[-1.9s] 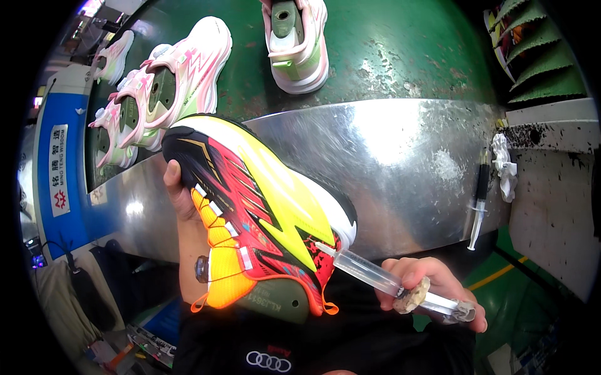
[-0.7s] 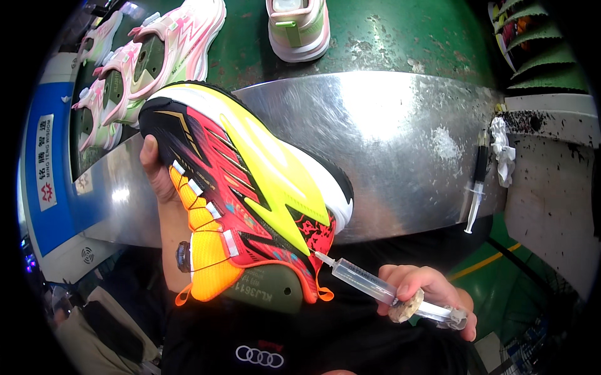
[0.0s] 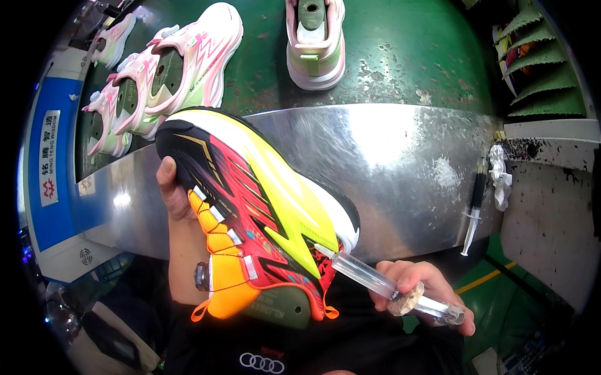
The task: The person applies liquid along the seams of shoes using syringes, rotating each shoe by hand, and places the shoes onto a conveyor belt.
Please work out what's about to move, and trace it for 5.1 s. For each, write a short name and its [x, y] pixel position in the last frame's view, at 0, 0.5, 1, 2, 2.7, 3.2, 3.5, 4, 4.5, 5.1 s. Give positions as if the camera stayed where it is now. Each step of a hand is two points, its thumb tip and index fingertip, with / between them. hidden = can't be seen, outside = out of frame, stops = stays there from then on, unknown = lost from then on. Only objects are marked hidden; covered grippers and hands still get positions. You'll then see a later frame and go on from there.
red, black and neon yellow sneaker: [255, 214] [256, 214] [257, 212] [248, 220] [243, 224] [245, 224] [239, 224] [211, 212] [235, 227] [244, 224]
clear syringe with padded grip: [388, 287] [387, 292] [401, 295] [397, 284] [398, 283] [393, 296] [404, 292] [379, 280] [358, 292] [337, 354]
left hand: [147, 160]/[212, 126] [147, 160]/[214, 126] [153, 153]/[224, 122] [146, 172]/[234, 127] [152, 150]/[233, 131] [149, 153]/[229, 124] [151, 167]/[197, 145] [149, 239]/[160, 216] [208, 304]/[220, 261] [241, 322]/[269, 279]
right hand: [479, 331]/[396, 287] [467, 350]/[392, 293] [471, 346]/[402, 294] [472, 335]/[392, 285] [471, 333]/[390, 286] [449, 356]/[390, 300] [434, 356]/[387, 294] [373, 351]/[360, 285] [361, 364]/[342, 289] outside/[342, 344]

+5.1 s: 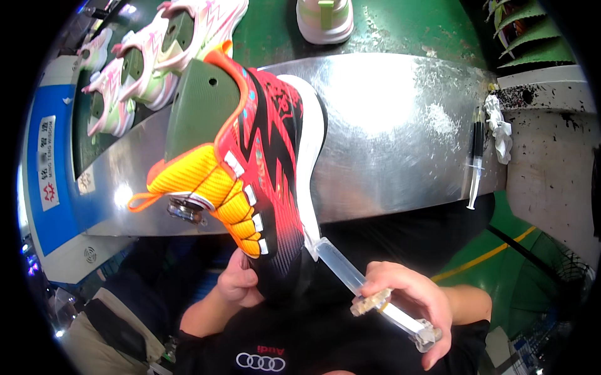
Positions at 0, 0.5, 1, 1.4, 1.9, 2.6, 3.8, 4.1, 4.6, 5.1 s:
red, black and neon yellow sneaker: [252, 173] [254, 173] [215, 200] [185, 216] [214, 185] [190, 233] [208, 187] [238, 183] [451, 2] outside
clear syringe with padded grip: [362, 287] [368, 305] [432, 188] [416, 160] [419, 150] stops
left hand: [250, 278]/[278, 233] [259, 279]/[283, 230] [135, 213]/[131, 162] [129, 201]/[117, 135] [116, 198]/[115, 143] [143, 278]/[105, 187] [158, 246]/[164, 211] [231, 271]/[240, 214] [399, 35]/[407, 36] [421, 29]/[406, 20]
right hand: [425, 370]/[364, 285] outside/[368, 305] [394, 253]/[429, 179] [395, 217]/[431, 142] [390, 225]/[395, 201] [329, 224]/[316, 214] [421, 214]/[422, 208] [435, 214]/[438, 211] [410, 257]/[416, 252] [418, 265]/[424, 256]

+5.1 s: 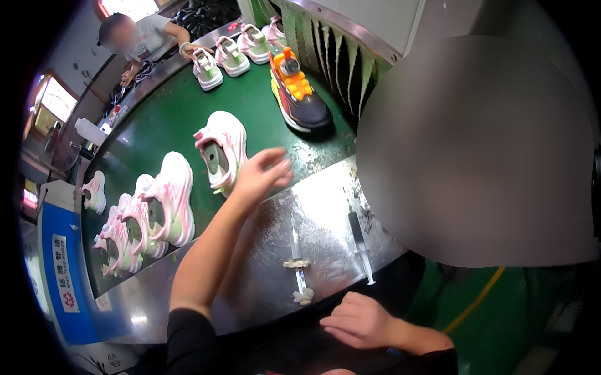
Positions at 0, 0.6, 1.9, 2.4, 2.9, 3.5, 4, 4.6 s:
clear syringe with padded grip: [298, 259] [294, 262] [339, 285] [314, 285] [262, 309] [183, 319] [186, 318] [219, 313]
pink, white and green sneaker: [224, 150] [215, 157] [226, 273] [204, 290] [190, 300] [178, 317] [174, 319] [184, 303]
left hand: [286, 163]/[283, 154] [216, 174]/[198, 145] [195, 220]/[201, 227] [150, 268]/[158, 242] [156, 292]/[157, 257] [171, 321]/[155, 280] [171, 325]/[152, 284] [155, 297]/[156, 260]
right hand: [331, 328]/[328, 322] [304, 312]/[296, 262] [340, 330]/[336, 286] [322, 332]/[312, 272] outside/[267, 286] outside/[150, 312] outside/[157, 312] outside/[210, 306]

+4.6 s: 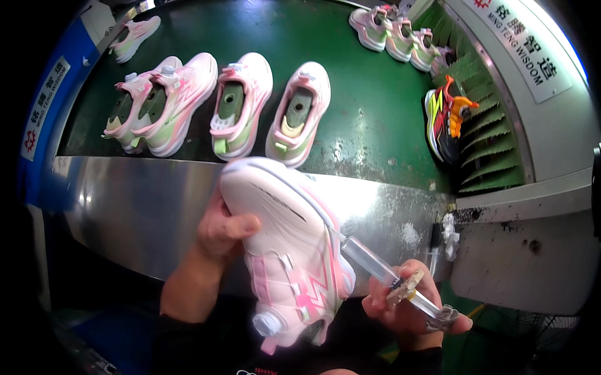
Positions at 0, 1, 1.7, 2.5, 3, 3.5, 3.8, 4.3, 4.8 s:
clear syringe with padded grip: [393, 279] [383, 317] [363, 305] [364, 336] [416, 370] [417, 365] [397, 361] [380, 359] [399, 297]
pink, white and green sneaker: [289, 248] [283, 243] [274, 259] [307, 281] [343, 288] [374, 289] [375, 283] [370, 281] [343, 307]
left hand: [254, 225]/[263, 168] [223, 168]/[254, 166] [203, 270]/[187, 226] [269, 348]/[283, 307] [339, 329]/[357, 308] [362, 310]/[379, 297] [370, 306]/[389, 295] [372, 302]/[392, 296] [282, 354]/[298, 315]
right hand: [474, 328]/[397, 270] [444, 353]/[382, 317] [399, 362]/[356, 303] outside/[358, 329] outside/[414, 369] outside/[414, 371] outside/[393, 370] outside/[374, 365] [363, 331]/[397, 295]

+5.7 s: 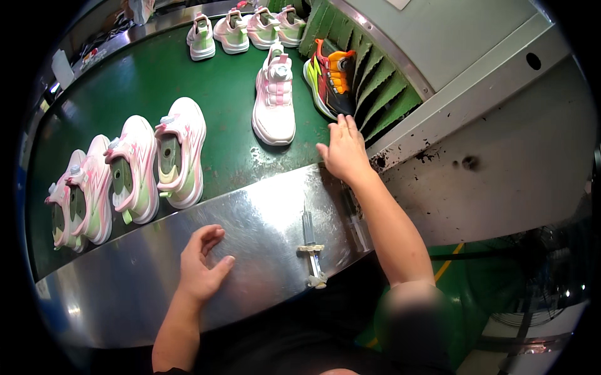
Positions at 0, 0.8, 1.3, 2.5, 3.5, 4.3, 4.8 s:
clear syringe with padded grip: [310, 246] [310, 246] [310, 246] [293, 256] [326, 288] [227, 336] [234, 333]
pink, white and green sneaker: [180, 152] [180, 152] [180, 152] [184, 278] [176, 287] [172, 319] [169, 316]
right hand: [320, 145]/[334, 124] [326, 140]/[342, 130] [261, 284]/[254, 255] [306, 295]/[291, 249] [369, 333]/[332, 266] [440, 367]/[202, 335] [429, 365]/[220, 330]

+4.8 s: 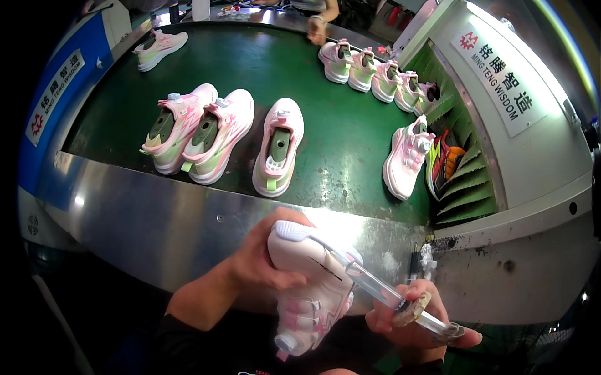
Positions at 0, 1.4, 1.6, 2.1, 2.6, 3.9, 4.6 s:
clear syringe with padded grip: [398, 302] [377, 328] [380, 322] [374, 310] [365, 324] [407, 366] [377, 363]
pink, white and green sneaker: [312, 283] [264, 263] [259, 265] [234, 264] [260, 286] [329, 286] [335, 273]
left hand: [301, 285]/[308, 228] [232, 187]/[254, 178] [235, 191]/[255, 191] [190, 263]/[191, 238] [238, 345]/[237, 304] [351, 322]/[364, 310] [364, 310]/[377, 305]
right hand: [481, 338]/[410, 293] [419, 365]/[369, 328] [412, 361]/[362, 324] [376, 367]/[342, 313] outside/[342, 327] outside/[400, 372] outside/[368, 367]

